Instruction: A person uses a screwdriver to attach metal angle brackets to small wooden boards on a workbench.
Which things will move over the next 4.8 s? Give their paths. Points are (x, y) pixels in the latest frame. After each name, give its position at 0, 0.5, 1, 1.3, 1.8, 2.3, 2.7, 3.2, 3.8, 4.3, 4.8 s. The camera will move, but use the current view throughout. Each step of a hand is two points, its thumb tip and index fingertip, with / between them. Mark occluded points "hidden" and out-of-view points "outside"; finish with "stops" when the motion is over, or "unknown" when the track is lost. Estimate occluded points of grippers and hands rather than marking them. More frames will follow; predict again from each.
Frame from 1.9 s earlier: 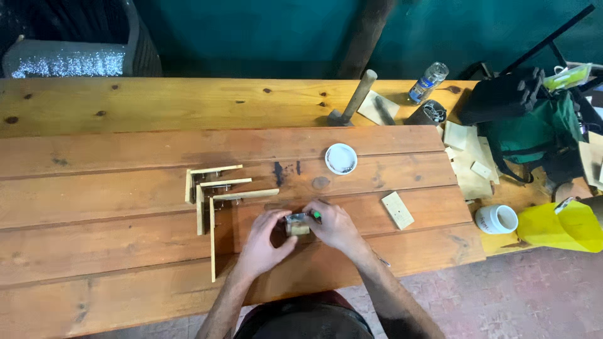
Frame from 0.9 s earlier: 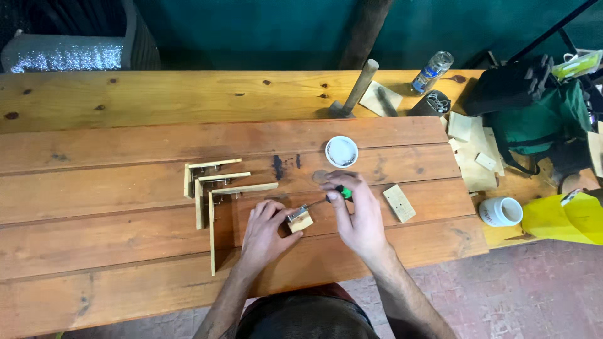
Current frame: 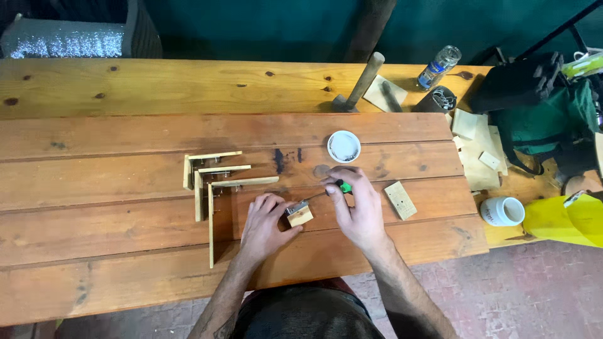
green and black screwdriver: (334, 189) (335, 190) (316, 189) (325, 185) (325, 185) (320, 183) (323, 180) (321, 180) (323, 186) (337, 179) (311, 198)
right hand: (330, 184)/(330, 174) (324, 180)/(339, 161) (321, 190)/(320, 174) (335, 180)/(332, 168) (339, 180)/(322, 167) (328, 181)/(319, 163) (335, 176)/(326, 155) (328, 176)/(324, 157) (320, 185)/(317, 171) (343, 181)/(340, 155) (304, 203)/(309, 199)

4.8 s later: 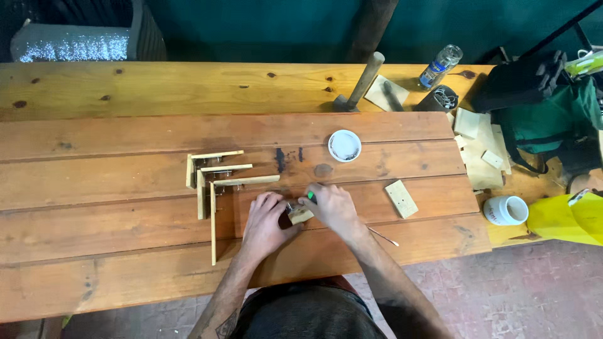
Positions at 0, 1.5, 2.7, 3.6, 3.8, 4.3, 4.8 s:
green and black screwdriver: (312, 197) (319, 180) (293, 193) stops
right hand: (305, 202)/(309, 198) (314, 183)/(308, 166) (285, 200)/(284, 182) (305, 195)/(286, 184) (297, 201)/(286, 194) (286, 204)/(280, 194) (292, 200)/(278, 190)

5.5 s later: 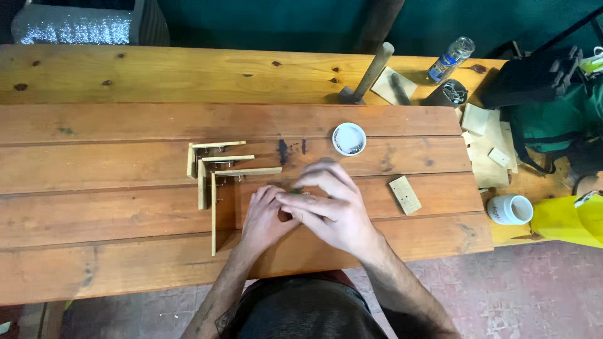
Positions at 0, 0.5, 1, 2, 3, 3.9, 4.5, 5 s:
green and black screwdriver: (296, 192) hidden hidden (308, 190) (305, 198) (339, 173) (367, 181) (412, 178)
small wooden block: (296, 209) (295, 210) (298, 210) (300, 209) (298, 211) (304, 207) (355, 176) (392, 161)
metal angle bracket: hidden hidden hidden (295, 201) (291, 201) (285, 207) (281, 212) (281, 211)
left hand: (301, 216)/(288, 203) (302, 220)/(290, 203) (302, 219)/(291, 200) (300, 220)/(295, 199) (298, 220)/(288, 202) (294, 203)/(291, 198) (273, 196)/(284, 191) (274, 201)/(287, 186)
right hand: (287, 203)/(281, 200) (293, 193)/(284, 193) (298, 200)/(288, 199) (302, 191)/(297, 185) (298, 202)/(303, 197) (327, 180)/(324, 171) (350, 185)/(362, 176) (388, 181)/(408, 172)

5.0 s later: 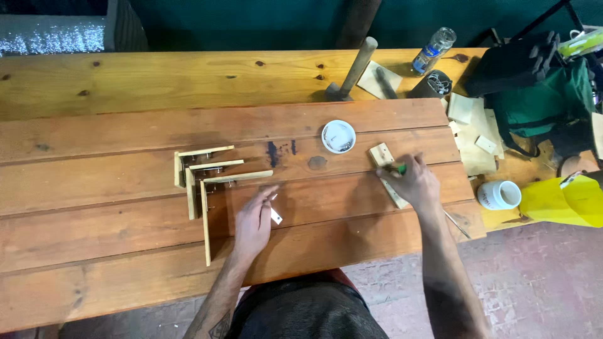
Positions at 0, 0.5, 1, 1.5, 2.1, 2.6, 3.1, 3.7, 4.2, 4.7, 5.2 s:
green and black screwdriver: (402, 170) (407, 194) (347, 212) (347, 212) (346, 210) (323, 203) (324, 209) (324, 199) (324, 201) (322, 197) (306, 179)
metal angle bracket: (274, 214) (277, 211) (139, 179) (124, 173) (106, 166) stops
large L-shaped wooden board assembly: (209, 186) (209, 186) (209, 186) (209, 186) (209, 186) (251, 197) (257, 204) (273, 199) (271, 204) (273, 195) (273, 197)
left hand: (266, 204)/(278, 187) (272, 205)/(266, 200) (128, 167)/(141, 161) (111, 166)/(108, 163) (228, 254)/(199, 220) (237, 266)/(225, 256) (232, 246)/(227, 253) (268, 219)/(249, 206) (274, 221)/(261, 188) (273, 201)/(259, 183) (273, 202)/(257, 184)
right hand: (379, 176)/(398, 164) (386, 196)/(403, 183) (331, 215)/(348, 196) (331, 215)/(350, 198) (331, 213)/(348, 199) (310, 205)/(309, 187) (317, 208)/(305, 190) (315, 206)/(308, 185) (312, 214)/(308, 193) (310, 205)/(308, 178) (302, 179)/(303, 168)

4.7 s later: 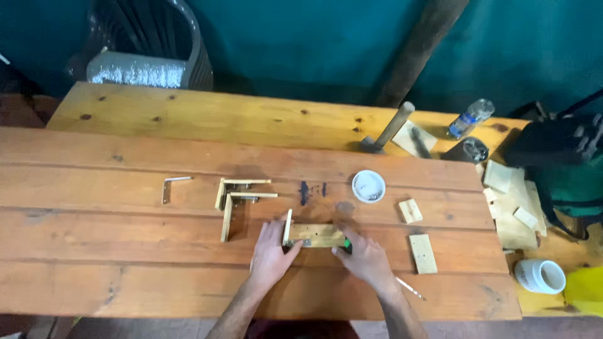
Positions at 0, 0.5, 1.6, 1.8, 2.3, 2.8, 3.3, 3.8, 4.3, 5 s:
green and black screwdriver: (348, 245) (338, 224) (339, 234) (337, 234) (335, 231) (332, 229) (320, 232) (332, 223) (330, 223) (313, 236)
right hand: (335, 250)/(337, 223) (334, 224)/(336, 213) (336, 231)/(337, 223) (331, 232)/(336, 223) (331, 225)/(333, 215) (327, 224)/(348, 218) (321, 235)/(318, 221) (340, 216)/(346, 203) (339, 217)/(344, 195) (323, 227)/(312, 219)

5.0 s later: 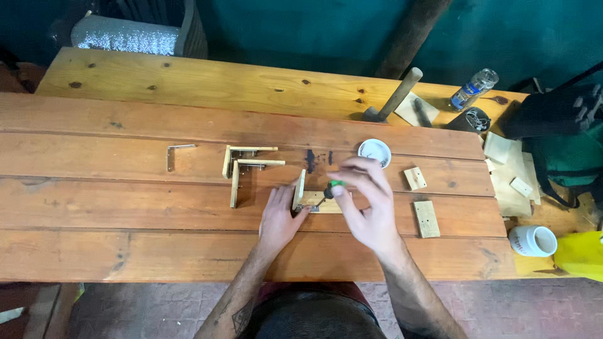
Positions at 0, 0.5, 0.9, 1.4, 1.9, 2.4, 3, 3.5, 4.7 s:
green and black screwdriver: (331, 190) (331, 192) (347, 187) (347, 204) (384, 162) (330, 206) (328, 207) (337, 184) (319, 189)
right hand: (340, 182)/(330, 173) (332, 185)/(329, 177) (360, 179)/(343, 169) (338, 208)/(340, 203) (376, 163)/(378, 158) (312, 204)/(321, 208) (312, 206)/(323, 210) (338, 182)/(330, 161) (308, 186)/(309, 177)

